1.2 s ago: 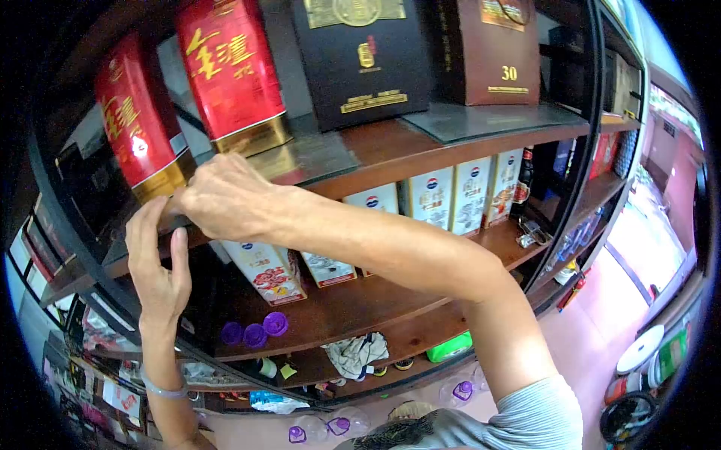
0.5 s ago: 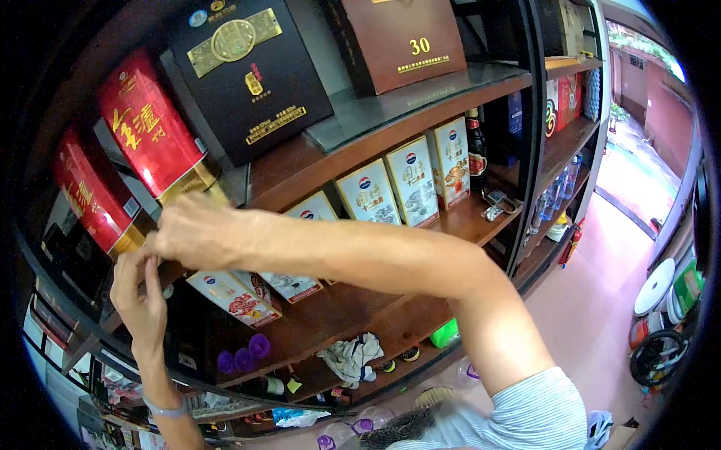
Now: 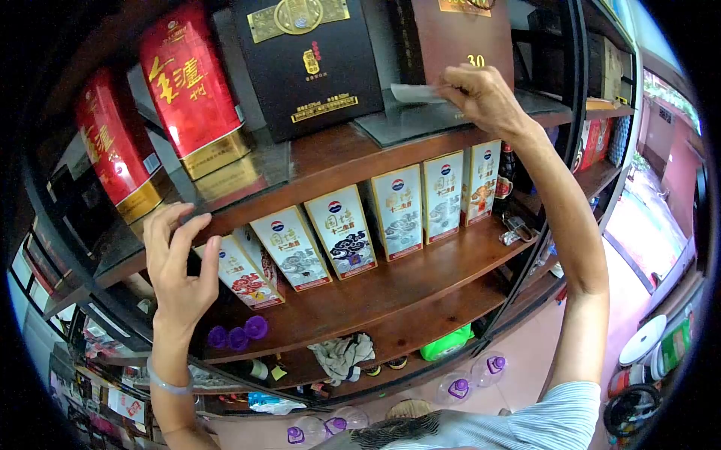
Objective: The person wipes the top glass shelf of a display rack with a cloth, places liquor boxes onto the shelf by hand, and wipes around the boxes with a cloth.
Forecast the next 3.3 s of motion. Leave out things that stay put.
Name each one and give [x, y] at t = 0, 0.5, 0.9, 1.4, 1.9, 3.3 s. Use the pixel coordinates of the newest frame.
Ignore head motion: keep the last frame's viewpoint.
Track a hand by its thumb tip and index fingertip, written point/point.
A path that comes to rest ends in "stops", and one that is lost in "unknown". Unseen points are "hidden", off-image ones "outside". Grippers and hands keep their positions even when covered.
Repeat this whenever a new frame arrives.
white folded paper wipe: [416, 93] [410, 105] [409, 103] [413, 110] [415, 108] hidden
left hand: [208, 241]/[200, 220] [235, 235]/[215, 213] stops
right hand: [442, 92]/[440, 85] [441, 104]/[435, 100] [440, 100]/[431, 94] [439, 106]/[438, 100] [445, 88]/[444, 83] [393, 88]/[396, 83]

